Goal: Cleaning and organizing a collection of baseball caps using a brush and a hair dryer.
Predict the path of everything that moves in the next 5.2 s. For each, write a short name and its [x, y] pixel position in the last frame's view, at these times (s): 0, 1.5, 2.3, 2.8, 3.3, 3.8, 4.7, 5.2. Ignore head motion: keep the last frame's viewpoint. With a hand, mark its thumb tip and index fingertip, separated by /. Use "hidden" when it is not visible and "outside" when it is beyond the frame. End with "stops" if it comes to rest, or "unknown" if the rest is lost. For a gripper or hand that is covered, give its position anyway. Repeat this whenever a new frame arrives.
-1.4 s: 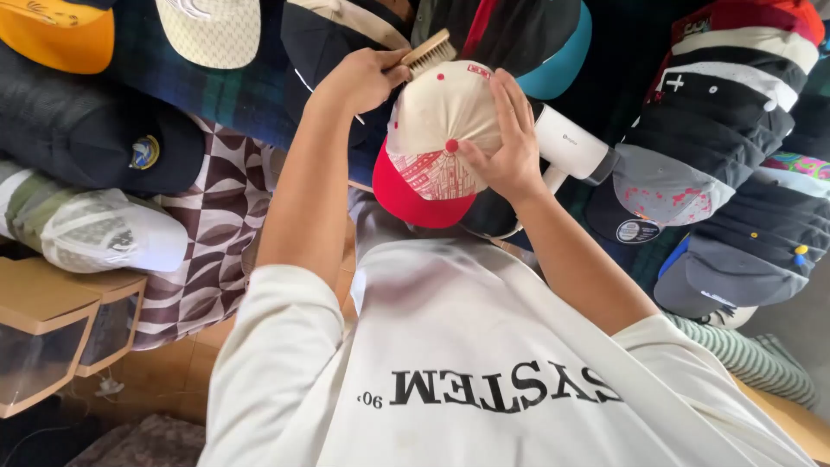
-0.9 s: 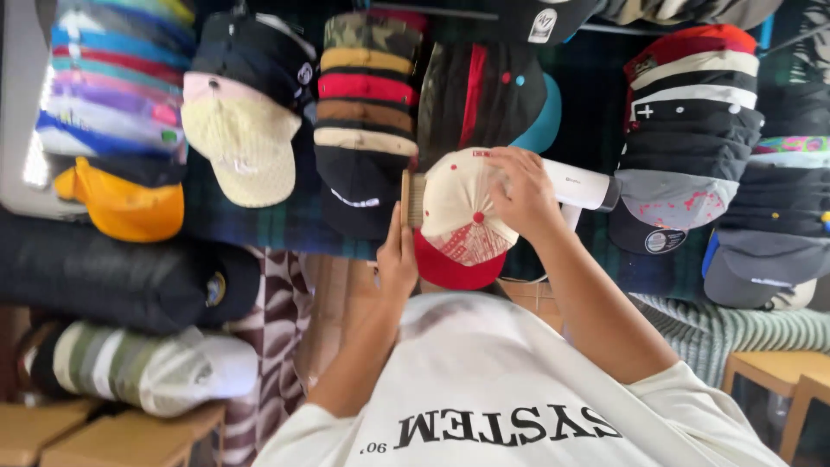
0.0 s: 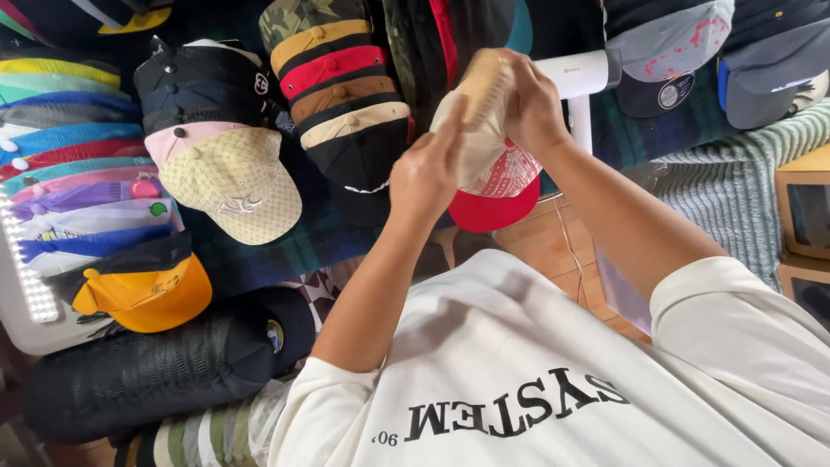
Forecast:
wooden brush: [477, 93] [425, 104] [452, 204] [442, 206] [516, 206] [422, 262] [444, 92] [458, 77]
left hand: [461, 139]/[460, 102] [421, 121]/[407, 104] [481, 223]/[450, 215] [462, 227]/[437, 214] [525, 233]/[522, 207] [446, 276]/[426, 267] [441, 116]/[435, 80] [440, 103]/[453, 63]
right hand: [508, 67]/[493, 62] [495, 89]/[487, 87] [491, 82]/[481, 81] [490, 80]/[481, 76] [486, 75]/[478, 75] [495, 81]/[481, 80] [535, 71]/[514, 68] [547, 76]/[552, 29]

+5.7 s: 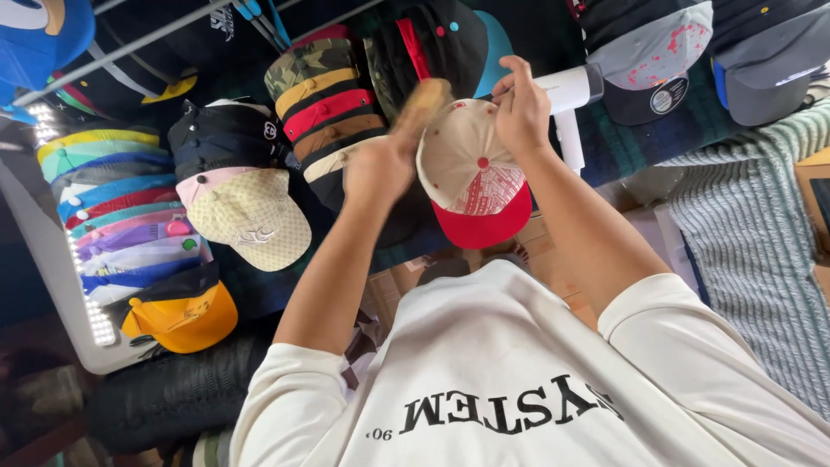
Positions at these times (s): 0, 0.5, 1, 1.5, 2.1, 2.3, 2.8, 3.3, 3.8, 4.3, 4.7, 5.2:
wooden brush: [418, 114] [457, 172] [468, 155] [411, 125] [428, 228] [466, 251] [542, 175] [542, 160] [535, 168] stops
white hair dryer: [565, 91] [565, 91] [565, 91] [565, 91] [565, 91] [565, 91] [565, 91] [565, 91] [558, 94] [602, 87] [583, 94] [525, 66]
left hand: [386, 149]/[421, 103] [423, 207]/[432, 204] [445, 187]/[459, 158] [410, 157]/[396, 131] [439, 255]/[420, 235] [475, 275]/[454, 252] [546, 200]/[534, 192] [549, 207]/[543, 194] [483, 203]/[488, 190] [461, 176]/[463, 164] [477, 150]/[471, 129] [491, 162]/[449, 132]
right hand: [517, 91]/[501, 64] [506, 90]/[492, 78] [499, 88]/[488, 82] [502, 88]/[489, 82] [492, 93]/[483, 90] [491, 98]/[479, 95] [558, 151]/[534, 140] [529, 150]/[538, 123] [551, 145]/[575, 100] [594, 156]/[598, 117] [595, 150]/[587, 131] [565, 112]/[552, 79]

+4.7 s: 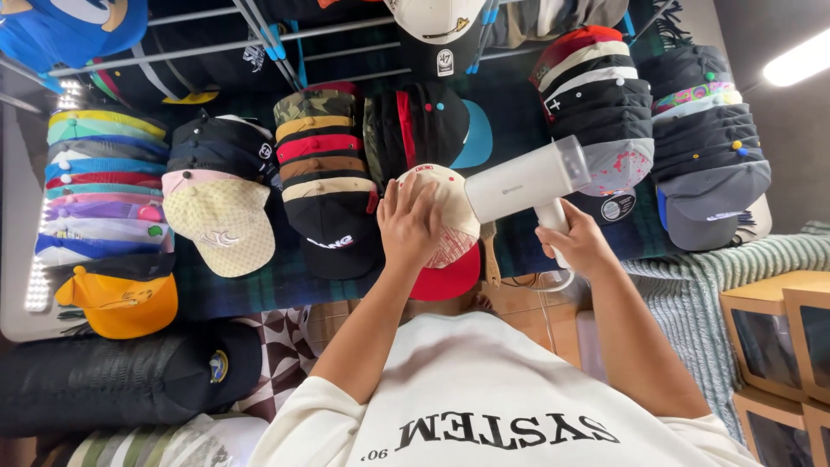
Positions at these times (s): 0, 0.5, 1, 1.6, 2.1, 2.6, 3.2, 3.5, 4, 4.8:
white hair dryer: [529, 182] [486, 146] [455, 124] [528, 181] [531, 243] [525, 244] [532, 167] [483, 126] [400, 179] [353, 143]
left hand: [436, 206]/[435, 188] [447, 220]/[416, 185] [447, 234]/[395, 186] [444, 233]/[391, 187] [445, 233]/[392, 187] [443, 233]/[392, 187] [445, 234]/[391, 188] [446, 234]/[392, 188] [443, 225]/[377, 189] [363, 178]/[358, 165]
right hand: [537, 232]/[533, 214] [514, 193]/[509, 164] [492, 170]/[488, 129] [539, 233]/[538, 209] [525, 286]/[529, 281] [525, 291]/[530, 277] [539, 224]/[542, 199] [510, 178]/[504, 160] [425, 229]/[426, 184] [443, 197]/[445, 171]

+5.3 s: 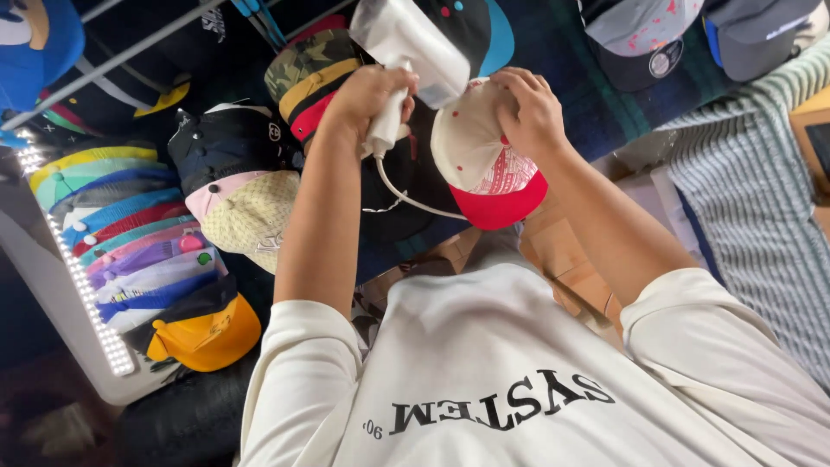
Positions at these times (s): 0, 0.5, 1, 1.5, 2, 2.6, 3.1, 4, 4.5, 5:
white hair dryer: [410, 49] [388, 89] [382, 115] [391, 120] [400, 159] [416, 197] [446, 98] [391, 185] [426, 215] [464, 244]
cream cap with red brim: [486, 152] [489, 150] [489, 147] [493, 149] [501, 144] [498, 142] [495, 144] [486, 139] [486, 144] [492, 146]
left hand: [415, 78]/[412, 88] [384, 122]/[382, 122] [393, 153]/[384, 141] [397, 157]/[391, 151] [419, 192]/[412, 184] [441, 230]/[432, 219] [469, 154]/[444, 116] [417, 227]/[402, 204] [455, 249]/[443, 242] [502, 253]/[495, 253]
right hand: [506, 95]/[493, 80] [507, 91]/[495, 73] [507, 91]/[495, 74] [504, 93]/[489, 81] [490, 104]/[487, 81] [490, 99]/[484, 80] [511, 84]/[496, 72] [507, 77]/[493, 65] [497, 96]/[476, 81] [489, 91]/[482, 96]

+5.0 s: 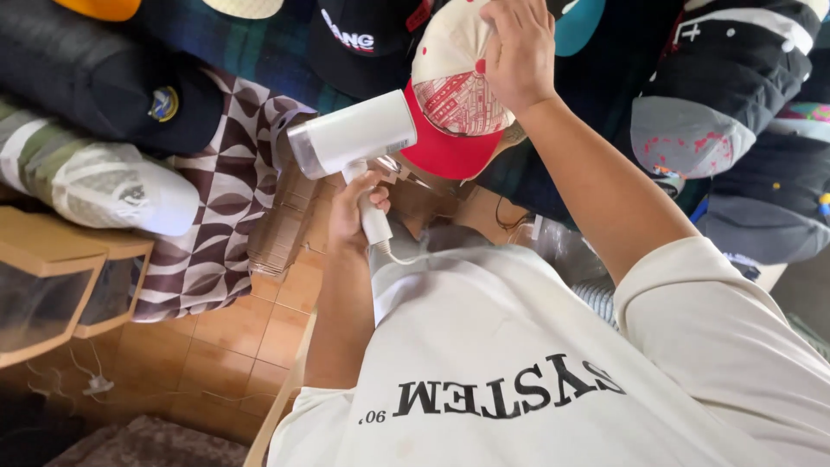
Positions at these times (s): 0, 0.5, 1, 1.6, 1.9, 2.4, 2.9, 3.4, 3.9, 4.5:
white hair dryer: [354, 135] [372, 147] [410, 129] [426, 208] [440, 192] [349, 130] [427, 197] [529, 177] [568, 170] [625, 83]
left hand: [374, 175]/[372, 173] [403, 179]/[393, 174] [442, 174]/[433, 167] [443, 244]/[433, 244] [460, 221]/[420, 179] [382, 164]/[368, 152] [437, 238]/[434, 254] [503, 211]/[493, 159] [522, 115]/[534, 92] [490, 64]/[494, 19]
right hand: [501, 26]/[490, 20] [489, 23]/[492, 5] [507, 23]/[500, 29] [497, 22]/[492, 13] [502, 20]/[501, 29] [503, 19]/[503, 24] [497, 19]/[502, 28] [526, 225]/[528, 178] [526, 197]/[528, 191] [587, 138]/[593, 131]

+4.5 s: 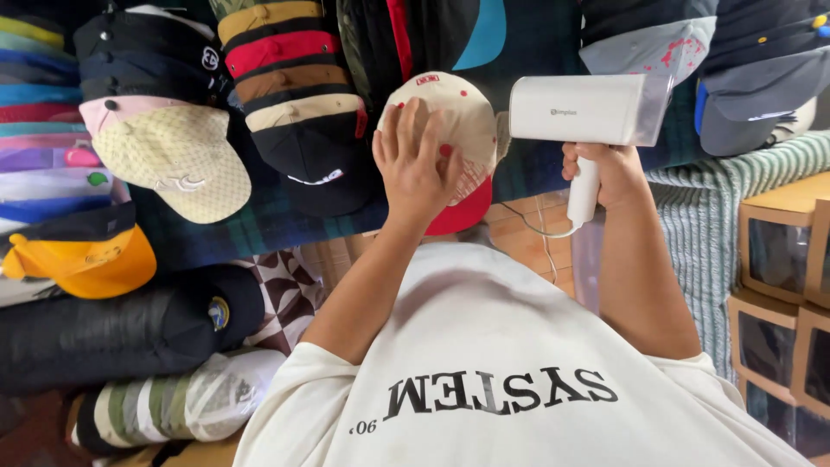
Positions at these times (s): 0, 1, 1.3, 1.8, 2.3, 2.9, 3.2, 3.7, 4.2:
white hair dryer: [589, 112] [351, 54] [408, 39] [589, 103] [544, 73] [519, 81] [525, 85] stops
left hand: [458, 146]/[440, 114] [425, 187]/[377, 154] [423, 186]/[375, 153] [436, 182]/[382, 147] [444, 185]/[386, 155] [433, 181]/[383, 160] [436, 177]/[387, 160] [425, 113]/[405, 86] [403, 113]/[399, 96]
right hand: [574, 146]/[575, 135] [380, 102]/[393, 64] [435, 62]/[454, 81] [581, 139]/[579, 129] [538, 94]/[537, 99] [513, 109]/[516, 107] [541, 125]/[546, 106] [481, 118]/[489, 69] [452, 127]/[461, 84]

